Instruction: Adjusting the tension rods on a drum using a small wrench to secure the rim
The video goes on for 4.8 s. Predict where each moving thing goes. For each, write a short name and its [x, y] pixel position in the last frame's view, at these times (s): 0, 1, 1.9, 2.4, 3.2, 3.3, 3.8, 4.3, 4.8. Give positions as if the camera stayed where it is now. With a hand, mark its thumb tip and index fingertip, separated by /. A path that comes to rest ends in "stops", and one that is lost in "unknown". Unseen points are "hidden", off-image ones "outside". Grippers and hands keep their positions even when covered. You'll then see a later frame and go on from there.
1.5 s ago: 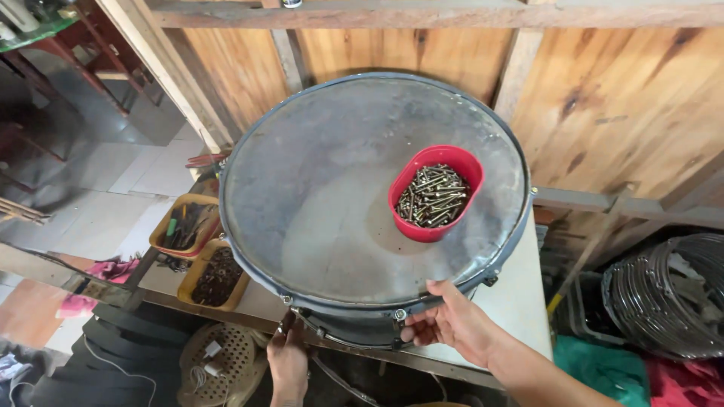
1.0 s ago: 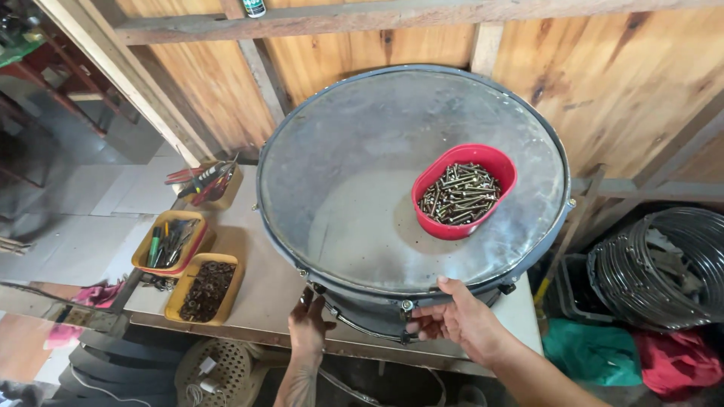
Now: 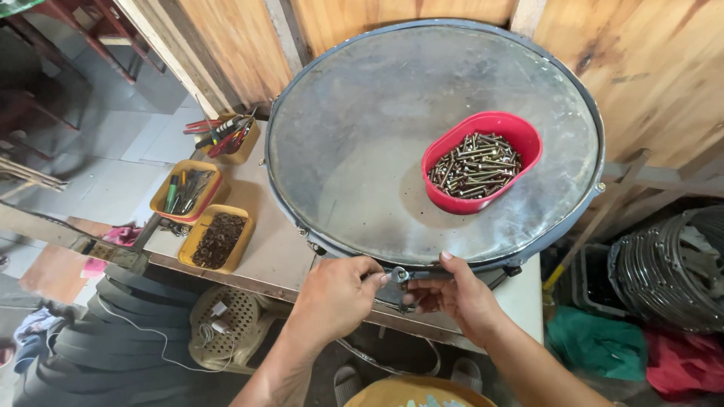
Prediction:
small steel wrench: [385, 277] [465, 325] [393, 293] [394, 290] [392, 286] [392, 286] [392, 289] [389, 294] [385, 290]
left hand: [384, 276]/[383, 281] [457, 289]/[462, 298] [405, 281]/[398, 279] [402, 283]/[398, 283] [401, 282]/[399, 279] [402, 281]/[397, 275] [402, 279]/[397, 273] [399, 280]/[397, 274] [400, 281]/[397, 279]
right hand: [447, 256]/[404, 286] [444, 260]/[415, 304] [458, 251]/[412, 278] [432, 283]/[414, 281] [430, 276]/[411, 281] [430, 277]/[413, 286] [429, 278]/[405, 282] [428, 283]/[409, 293] [427, 281]/[409, 292]

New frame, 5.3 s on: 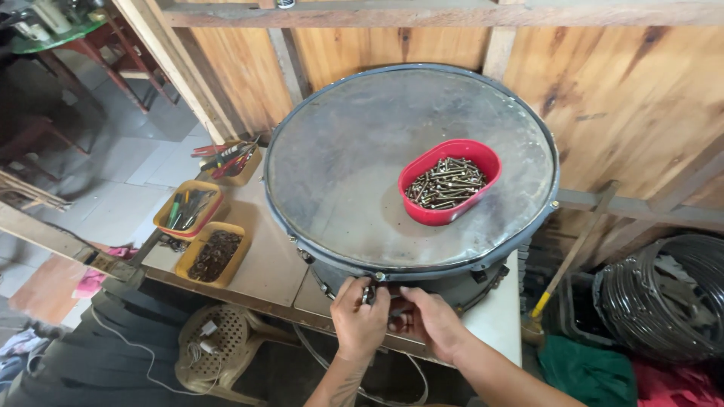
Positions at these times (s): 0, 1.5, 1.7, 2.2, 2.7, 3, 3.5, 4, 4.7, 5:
right hand: [401, 289]/[387, 300] [388, 291]/[399, 295] [390, 292]/[402, 296] [389, 293]/[395, 293] [390, 291]/[399, 293] [391, 291]/[399, 292] [390, 294]/[397, 296] [389, 297]/[399, 301] [386, 290]/[391, 289] [387, 291]/[394, 293]

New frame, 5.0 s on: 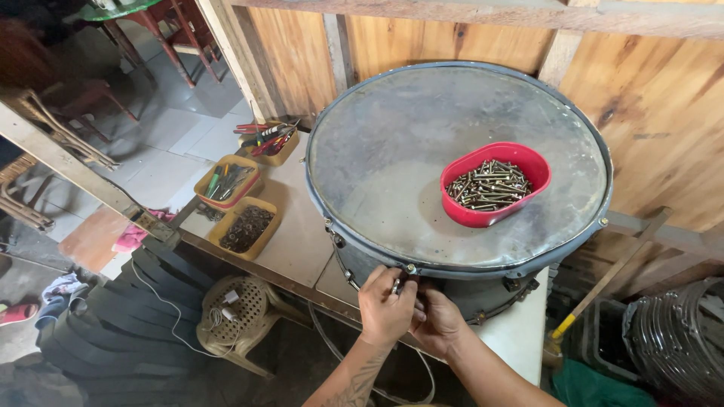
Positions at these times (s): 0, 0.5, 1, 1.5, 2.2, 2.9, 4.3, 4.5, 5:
small steel wrench: [395, 287] [393, 284] [396, 293] [395, 292] [398, 293] [395, 291] [406, 277] [401, 280] [409, 288]
small metal lug nut: hidden hidden hidden hidden hidden hidden [483, 304] [494, 281] [525, 241]
left hand: [407, 280]/[408, 279] [409, 282]/[405, 279] [406, 282]/[405, 275] [405, 284]/[404, 276] [407, 283]/[402, 278] [407, 282]/[402, 280] [412, 275]/[412, 267] [407, 277]/[406, 265] [418, 263]/[405, 264]
right hand: [411, 286]/[419, 289] [411, 289]/[420, 295] [412, 290]/[422, 303] [411, 290]/[420, 299] [413, 291]/[420, 303] [419, 289]/[423, 298] [487, 301]/[488, 306] [493, 279]/[502, 285] [529, 238]/[522, 240]

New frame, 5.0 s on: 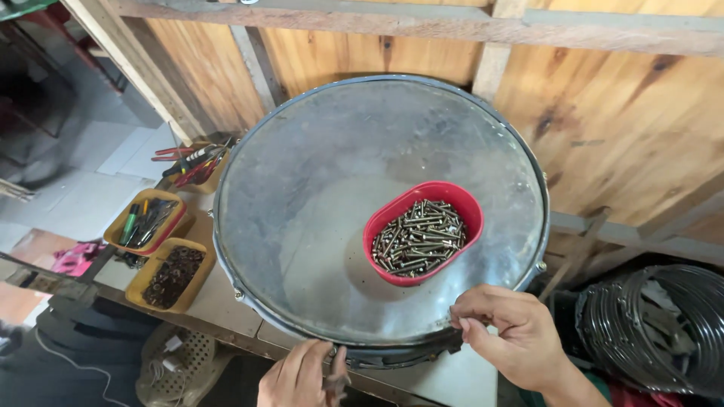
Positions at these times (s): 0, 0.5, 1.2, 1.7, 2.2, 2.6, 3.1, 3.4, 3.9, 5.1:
small steel wrench: [333, 382] [324, 343] [368, 311] [362, 315] [416, 357] [407, 338] [397, 314] hidden hidden hidden
metal tension rod bolt: hidden [369, 301] [401, 292] [406, 300] [438, 337] [437, 312] [435, 281] [444, 314] hidden hidden
small metal lug nut: [457, 321] [438, 293] [426, 290] [429, 299] [455, 327] [459, 284] [476, 281] hidden hidden hidden
left hand: [342, 348]/[329, 348] [362, 306]/[350, 297] [391, 289]/[388, 287] [392, 296]/[391, 291] [443, 344]/[435, 329] [426, 308]/[434, 303] [418, 286]/[421, 280] [437, 318]/[431, 314] [414, 322]/[427, 339] [431, 329]/[443, 331]
right hand: [461, 319]/[455, 318] [442, 295]/[441, 292] [430, 295]/[426, 289] [430, 303]/[426, 297] [467, 294]/[466, 319] [562, 271]/[468, 233] [476, 291]/[474, 264] [467, 314]/[464, 305] [469, 309]/[481, 323] [470, 316]/[481, 329]

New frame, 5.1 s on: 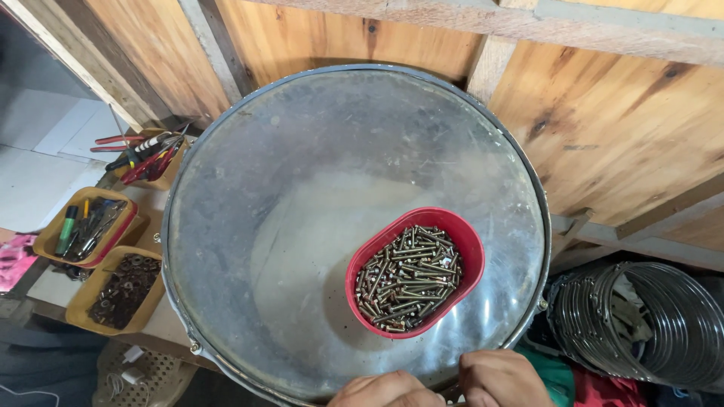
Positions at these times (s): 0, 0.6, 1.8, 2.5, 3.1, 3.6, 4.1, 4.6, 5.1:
small steel wrench: hidden hidden [347, 260] [409, 309] [406, 303] [380, 261] [370, 252] [363, 243] [364, 244]
red oval tub of bolts: [414, 272] [414, 272] [414, 272] [422, 277] [431, 283] [422, 279] stops
metal tension rod bolt: hidden [448, 394] hidden hidden hidden [382, 241] [374, 230] [367, 222] [368, 224]
left hand: [424, 406]/outside [427, 392]/[430, 400] [367, 255]/[368, 245] [386, 308]/[393, 311] [397, 301]/[392, 279] [382, 254]/[387, 238] [377, 238]/[372, 229] [370, 226]/[363, 222] [371, 229]/[365, 222]
right hand: [470, 392]/[478, 395] [473, 372]/[474, 391] [433, 297]/[423, 289] [468, 303]/[468, 278] [474, 309]/[475, 289] [494, 292]/[493, 251] [426, 296]/[407, 287] [413, 304]/[386, 296] [460, 258]/[444, 242]

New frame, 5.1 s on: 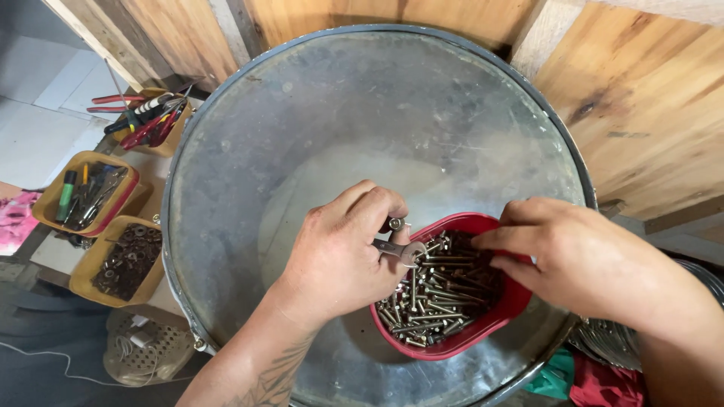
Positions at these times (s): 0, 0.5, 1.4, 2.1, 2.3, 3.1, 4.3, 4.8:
right hand: [493, 264]/[475, 243] [505, 245]/[490, 227] [457, 264]/[442, 221] [470, 317]/[444, 261] [460, 328]/[413, 254] [446, 308]/[426, 243] [439, 306]/[430, 309] [444, 297]/[439, 302]

